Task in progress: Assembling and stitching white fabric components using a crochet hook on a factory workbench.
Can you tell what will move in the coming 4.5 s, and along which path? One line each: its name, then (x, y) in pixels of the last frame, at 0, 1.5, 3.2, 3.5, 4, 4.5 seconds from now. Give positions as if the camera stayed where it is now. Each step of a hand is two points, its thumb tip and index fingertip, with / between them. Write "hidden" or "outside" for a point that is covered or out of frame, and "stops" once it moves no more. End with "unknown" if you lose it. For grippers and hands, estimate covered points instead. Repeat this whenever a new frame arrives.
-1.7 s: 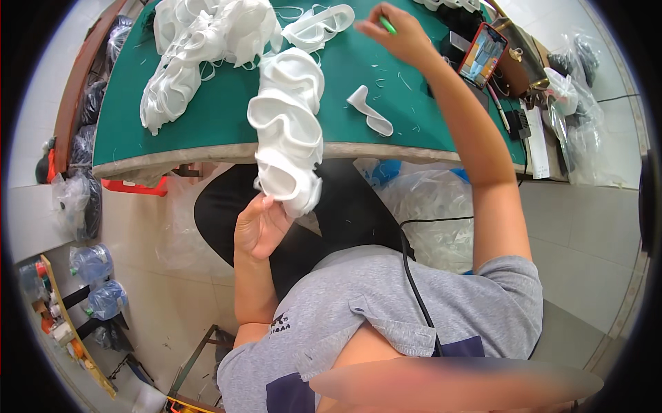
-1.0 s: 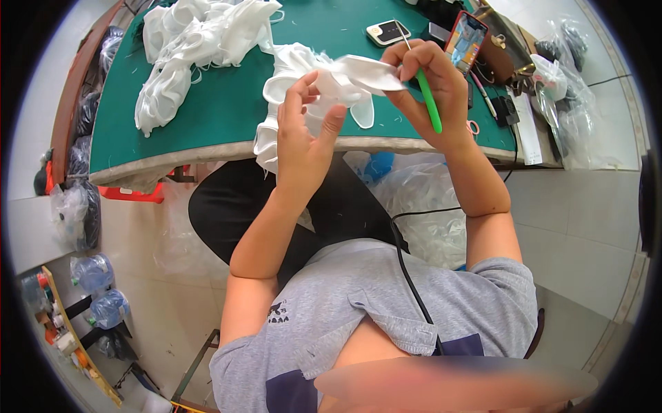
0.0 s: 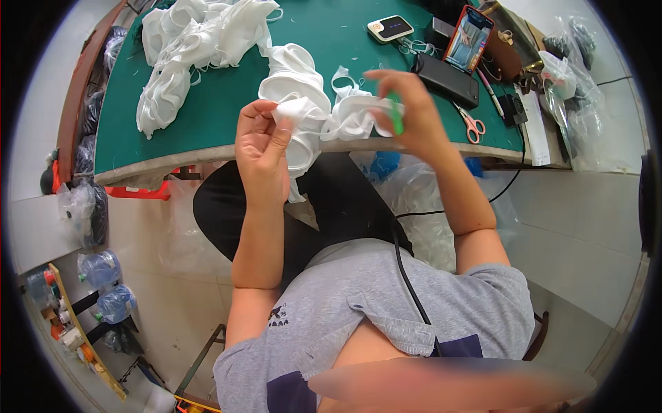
green-handled crochet hook: (395, 114) (461, 100) (401, 167) (400, 177) (427, 128) (469, 79)
white goggle-shaped fabric piece: (321, 114) (387, 97) (348, 157) (346, 159) (348, 144) (336, 122)
white fabric edge trimming: (346, 114) hidden (368, 98) stops
left hand: (289, 122)/(272, 103) (302, 107)/(351, 97) (318, 136)/(348, 123) (321, 135)/(343, 130) (308, 134)/(339, 120) (292, 129)/(323, 108)
right hand: (377, 109)/(387, 96) (435, 87)/(446, 84) (369, 143)/(347, 123) (365, 145)/(342, 126) (392, 108)/(400, 98) (455, 67)/(463, 57)

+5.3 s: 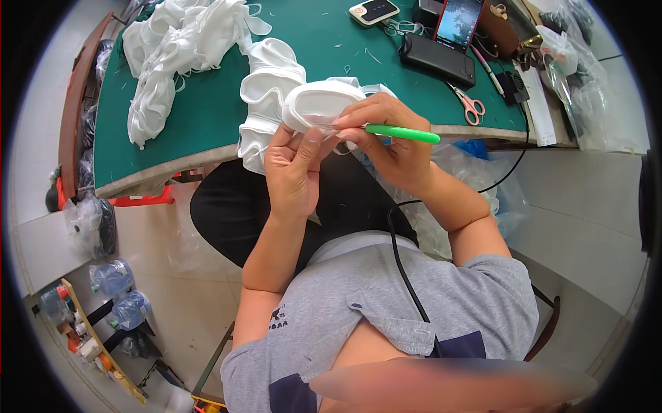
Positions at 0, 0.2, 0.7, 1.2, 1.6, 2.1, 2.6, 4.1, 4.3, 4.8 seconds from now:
green-handled crochet hook: (393, 131) (387, 137) (379, 164) (419, 88) (480, 48) (416, 55) (423, 60) (390, 138) (404, 130) (421, 204)
white goggle-shaped fabric piece: (321, 107) (315, 107) (308, 110) (355, 155) (358, 138) (354, 153) (374, 141) (340, 129) (354, 135) (345, 150)
white fabric lens-shaped cutout: hidden hidden hidden hidden (406, 43) (378, 102) (382, 108) hidden hidden (368, 228)
left hand: (314, 132)/(310, 105) (312, 133)/(308, 104) (311, 131)/(307, 110) (300, 137)/(358, 121) (322, 167)/(351, 170) (294, 118)/(371, 125) (340, 118)/(382, 123) (355, 147)/(352, 120) (347, 142)/(337, 138) (325, 129)/(332, 108)
right hand: (343, 136)/(346, 120) (341, 139)/(343, 123) (346, 130)/(349, 122) (392, 92)/(377, 92) (463, 33)/(448, 28) (424, 57)/(403, 68) (422, 66)/(405, 75) (350, 141)/(367, 116) (362, 116)/(365, 110) (383, 225)/(389, 215)

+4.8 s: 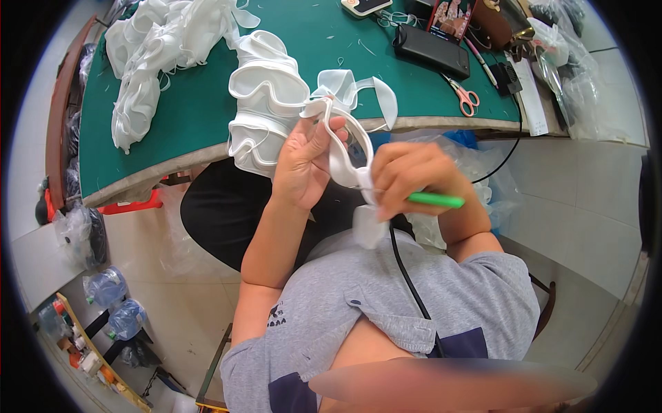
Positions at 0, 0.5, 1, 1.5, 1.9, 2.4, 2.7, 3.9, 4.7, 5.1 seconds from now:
green-handled crochet hook: (426, 198) (443, 101) (404, 127) (568, 192) (530, 192) (307, 126) (322, 115) (372, 135) (370, 128) (345, 159)
long strip of molded white fabric: (265, 101) (265, 101) (265, 101) (265, 101) (265, 101) (270, 89) (276, 98) (295, 85) (289, 86) (289, 82)
white goggle-shaped fabric piece: (344, 145) (328, 139) (346, 156) (534, 151) hidden hidden hidden hidden hidden hidden
white fabric lens-shaped cutout: (369, 224) (378, 71) (381, 76) stops
thin white fabric string: hidden hidden hidden hidden hidden hidden (210, 122) (163, 165) stops
left hand: (322, 123)/(328, 101) (296, 123)/(328, 135) (354, 169)/(370, 176) (267, 137)/(256, 117) (252, 119)/(244, 119) (265, 112)/(260, 113) (181, 117)/(182, 116) (283, 127)/(298, 101) (298, 132)/(294, 104) (296, 130)/(292, 109)
right hand: (387, 221)/(394, 211) (412, 79)/(407, 79) (379, 122)/(378, 120) (559, 159)/(565, 164) (526, 179)/(528, 183) (287, 129)/(302, 114) (300, 108)/(309, 101) (328, 129)/(329, 117) (326, 130)/(326, 120) (319, 133)/(319, 124)

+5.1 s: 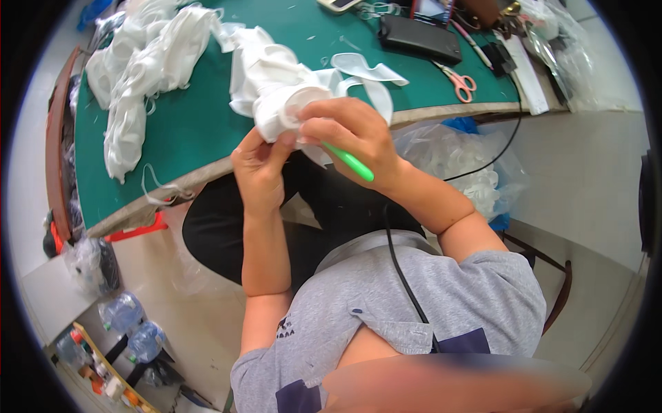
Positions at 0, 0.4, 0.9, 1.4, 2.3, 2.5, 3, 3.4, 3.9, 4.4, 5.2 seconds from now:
green-handled crochet hook: (345, 159) (473, 67) (492, 81) (480, 55) (407, 96) (392, 113) (386, 126) (386, 125) (397, 116) (388, 116) (337, 98)
long strip of molded white fabric: (277, 88) (256, 97) (262, 97) (257, 97) (273, 95) (275, 92) (277, 89) (283, 85) (282, 85) (285, 84) (264, 88)
white goggle-shaped fabric piece: hidden hidden hidden hidden (300, 134) (295, 131) (297, 125) (302, 117) (303, 118) (302, 118) (272, 141)
white fabric lens-shaped cutout: hidden (374, 50) (423, 138) (391, 61) (337, 79) hidden hidden hidden hidden hidden hidden
left hand: (291, 135)/(284, 114) (182, 147)/(201, 152) (228, 118)/(243, 84) (220, 125)/(241, 90) (259, 129)/(262, 128) (251, 125)/(263, 118) (263, 136)/(279, 120) (269, 129)/(279, 117) (266, 125)/(278, 115) (270, 126)/(283, 114) (232, 138)/(236, 116)
right hand: (315, 135)/(315, 127) (449, 48)/(439, 40) (499, 109)/(487, 116) (482, 53)/(471, 50) (366, 97)/(359, 93) (353, 113)/(344, 108) (345, 122)/(336, 114) (345, 121)/(338, 113) (356, 109)/(348, 101) (348, 111)/(341, 102) (284, 111)/(276, 103)

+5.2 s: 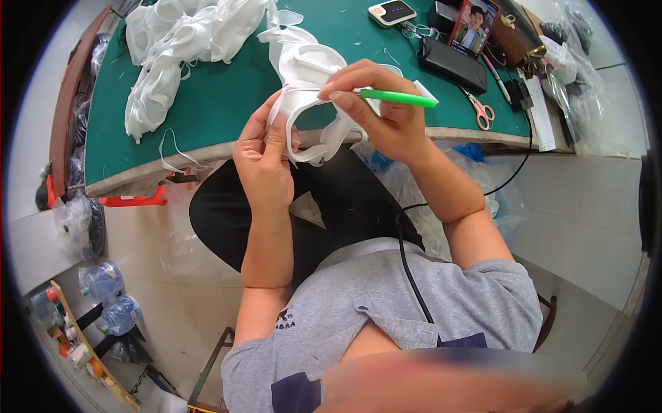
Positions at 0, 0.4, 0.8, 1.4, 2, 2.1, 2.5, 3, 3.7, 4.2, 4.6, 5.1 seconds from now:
green-handled crochet hook: (389, 96) (354, 94) (343, 71) (361, 141) (522, 108) (538, 126) (525, 129) (467, 125) (520, 160) (528, 203) (524, 160) (420, 116)
long strip of molded white fabric: (308, 77) (296, 70) (296, 67) (314, 67) (306, 77) (280, 89) (272, 94) (272, 94) (272, 94) (272, 94) (271, 94) (324, 93)
white goggle-shaped fabric piece: (313, 126) (302, 129) (309, 126) (331, 137) (468, 66) (512, 79) (476, 124) (398, 122) (464, 136) (508, 214) hidden hidden
left hand: (276, 113)/(282, 95) (263, 108)/(274, 89) (267, 120)/(270, 99) (299, 133)/(310, 93) (207, 122)/(212, 93) (190, 124)/(191, 98) (259, 140)/(201, 112) (334, 123)/(369, 121) (292, 117)/(293, 109) (227, 69)/(207, 78) (219, 74)/(218, 75) (281, 91)/(310, 76)
right hand: (338, 97)/(332, 89) (311, 106)/(305, 97) (309, 84)/(305, 76) (343, 120)/(336, 110) (516, 70)/(517, 66) (534, 82)/(533, 77) (502, 98)/(507, 92) (442, 108)/(436, 96) (501, 134)/(497, 122) (519, 200)/(520, 205) (508, 137)/(502, 118) (376, 92)/(365, 77)

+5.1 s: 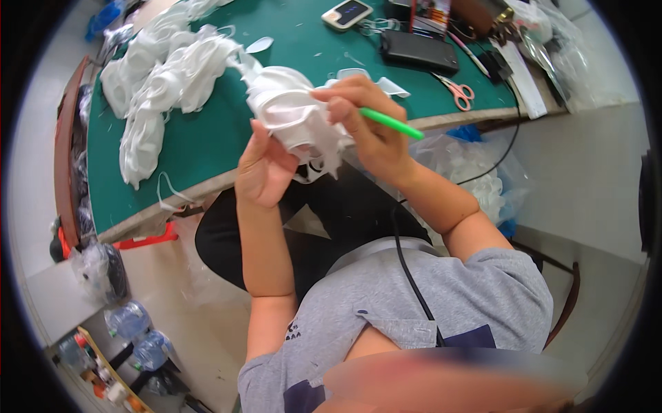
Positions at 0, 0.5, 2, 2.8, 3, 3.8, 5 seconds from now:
green-handled crochet hook: (385, 121) (359, 131) (485, 56) (347, 79) (360, 86) (328, 142) (463, 91)
long strip of molded white fabric: (292, 116) (284, 116) (286, 131) (277, 127) (285, 133) (279, 115) (280, 129)
left hand: (251, 123)/(277, 101) (277, 128)/(273, 104) (237, 120)/(258, 95) (214, 122)/(249, 103) (234, 121)/(265, 102) (263, 119)/(267, 102) (226, 125)/(251, 84)
right hand: (335, 107)/(322, 93) (306, 133)/(311, 120) (464, 40)/(447, 37) (306, 100)/(302, 98) (306, 101)/(302, 94) (286, 126)/(287, 116) (468, 133)/(459, 133)

